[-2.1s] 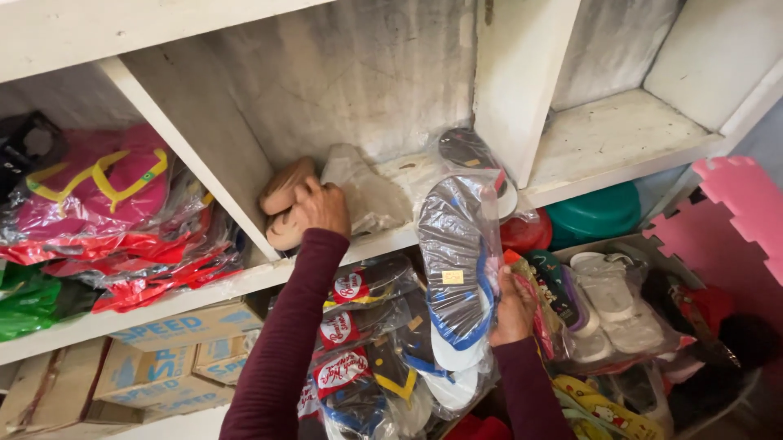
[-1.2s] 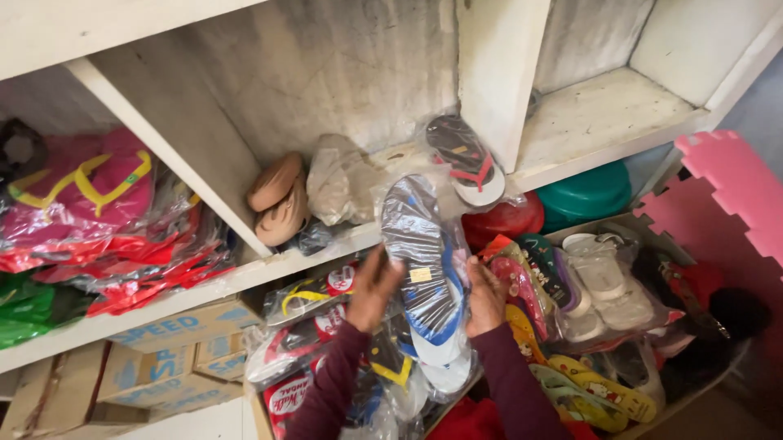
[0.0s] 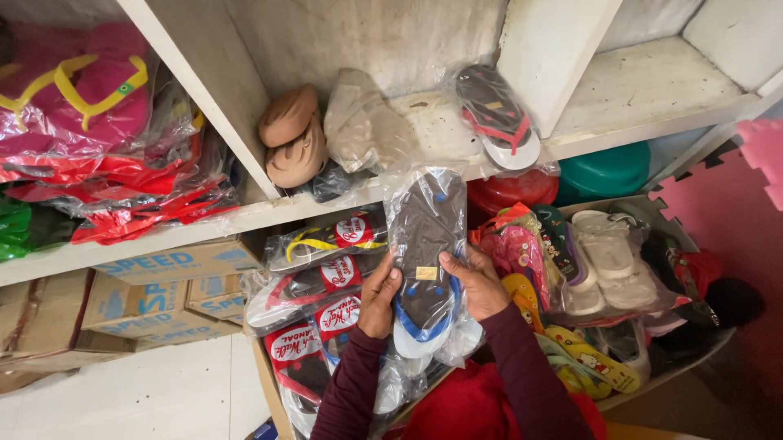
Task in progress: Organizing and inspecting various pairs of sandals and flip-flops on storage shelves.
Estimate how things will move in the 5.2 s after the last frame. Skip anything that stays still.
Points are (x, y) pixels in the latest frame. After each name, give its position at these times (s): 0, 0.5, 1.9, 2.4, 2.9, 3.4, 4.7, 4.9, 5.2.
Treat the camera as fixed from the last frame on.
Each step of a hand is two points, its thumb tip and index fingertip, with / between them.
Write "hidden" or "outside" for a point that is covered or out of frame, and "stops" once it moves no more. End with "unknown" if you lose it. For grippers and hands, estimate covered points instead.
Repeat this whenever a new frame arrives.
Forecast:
bagged flip-flops with blue straps: (427, 260) (427, 262) (476, 242) (452, 241) (450, 249) (435, 231) (492, 100) (490, 101) (489, 107)
left hand: (397, 273)/(398, 245) (399, 274)/(399, 246) (397, 257)/(403, 244) (350, 234)/(361, 219) (335, 238)/(356, 226) (329, 210)/(356, 200) (484, 87)/(458, 81) (481, 91)/(458, 96) (483, 165)/(466, 135)
right hand: (443, 257)/(437, 240) (444, 258)/(438, 241) (511, 244)/(498, 225) (571, 236)/(533, 214) (571, 246)/(542, 213) (545, 226)/(523, 213) (501, 235)/(500, 220) (494, 239)/(492, 225) (459, 262)/(459, 250)

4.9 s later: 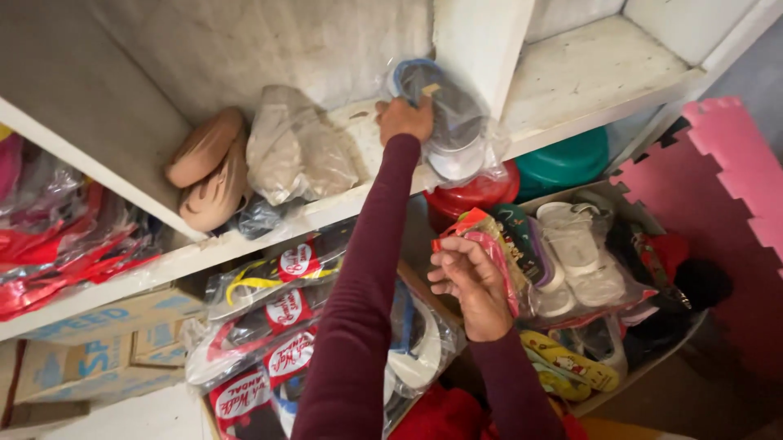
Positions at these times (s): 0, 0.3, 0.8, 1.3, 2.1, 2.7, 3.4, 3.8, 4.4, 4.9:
bagged flip-flops with yellow straps: (276, 271) (276, 271) (276, 271) (278, 284) (284, 360) (415, 259) (446, 288) (454, 281) (453, 281) (462, 266)
left hand: (427, 98)/(406, 106) (433, 180)/(411, 150) (252, 331)/(227, 318) (245, 322)/(228, 324) (188, 386)/(183, 356) outside outside outside (342, 433)/(340, 432) (336, 428)/(321, 413)
right hand: (452, 261)/(449, 245) (419, 287)/(420, 274) (361, 311)/(363, 292) (338, 281)/(332, 239) (384, 327)/(385, 296) (479, 318)/(460, 278) (478, 309)/(479, 295) (476, 307)/(470, 303) (460, 305)/(465, 299) (459, 285)/(456, 280)

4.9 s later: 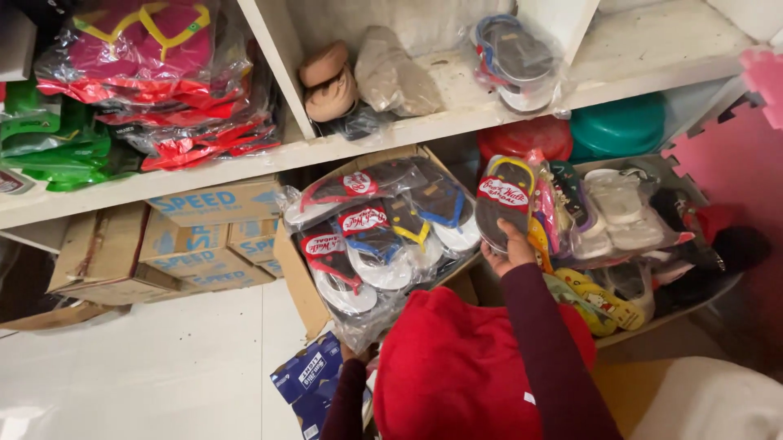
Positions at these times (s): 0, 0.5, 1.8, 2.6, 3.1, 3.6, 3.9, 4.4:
bagged flip-flops with yellow straps: (505, 200) (510, 205) (526, 206) (443, 172) (494, 159) (486, 169) (494, 169) (508, 170)
left hand: (374, 332)/(362, 320) (350, 344)/(335, 333) (423, 262)/(418, 231) (431, 191)/(430, 174) (462, 205)/(455, 196) (429, 204)/(440, 224) (438, 199)/(452, 194) (440, 201)/(457, 200)
right hand: (500, 219)/(497, 217) (504, 224)/(498, 225) (508, 240)/(509, 228) (451, 185)/(456, 174) (524, 170)/(505, 158) (526, 166)/(509, 148) (535, 169)/(517, 154) (552, 172)/(532, 153)

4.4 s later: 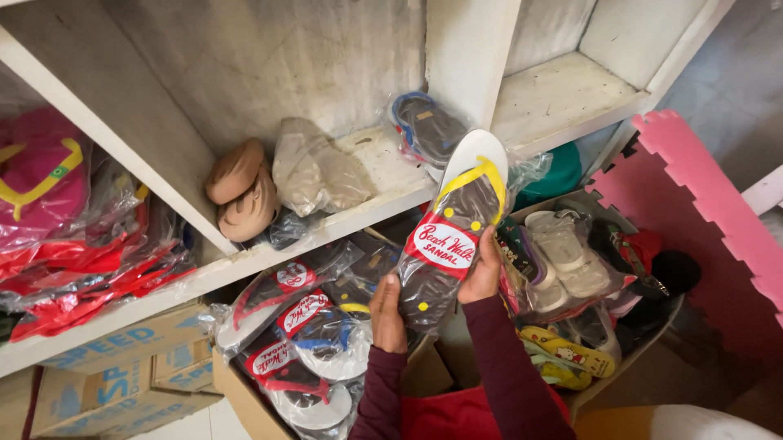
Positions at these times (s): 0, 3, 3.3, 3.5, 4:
bagged flip-flops with yellow straps: (451, 230) (517, 281) (508, 279) stops
right hand: (494, 227)/(470, 208) (529, 233)/(502, 231) (513, 228)/(487, 226) (517, 227)/(489, 225) (520, 228)/(495, 225)

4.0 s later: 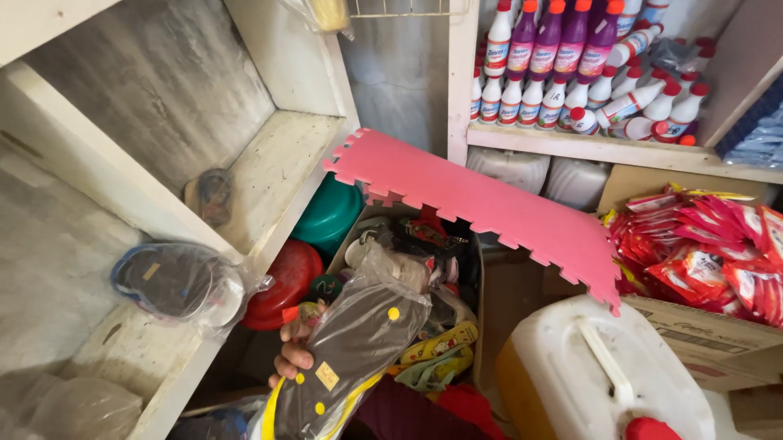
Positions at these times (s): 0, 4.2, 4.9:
bagged flip-flops with yellow straps: (343, 361) (305, 360) (252, 414)
left hand: (287, 378)/(288, 366) outside outside
right hand: (327, 300)/(292, 326) (319, 342)/(261, 359) (251, 390)/(238, 371)

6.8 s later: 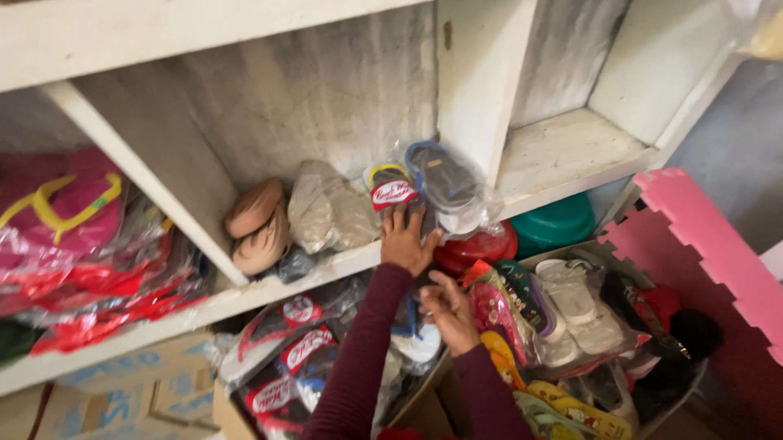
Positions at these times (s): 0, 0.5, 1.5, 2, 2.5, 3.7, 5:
bagged flip-flops with red straps: (289, 320) (289, 320) (289, 320) (285, 324) (322, 353) (452, 338) (459, 313)
left hand: (438, 230)/(419, 204) (402, 389)/(382, 351) outside/(325, 372) (261, 381)/(235, 342) (246, 411)/(237, 398) (410, 396)/(429, 425) (409, 385)/(411, 373)
right hand: (424, 292)/(430, 274) (423, 310)/(422, 295) (416, 326)/(426, 301) (413, 325)/(422, 300) (407, 310)/(411, 290) (493, 278)/(479, 269) (529, 276)/(511, 259)

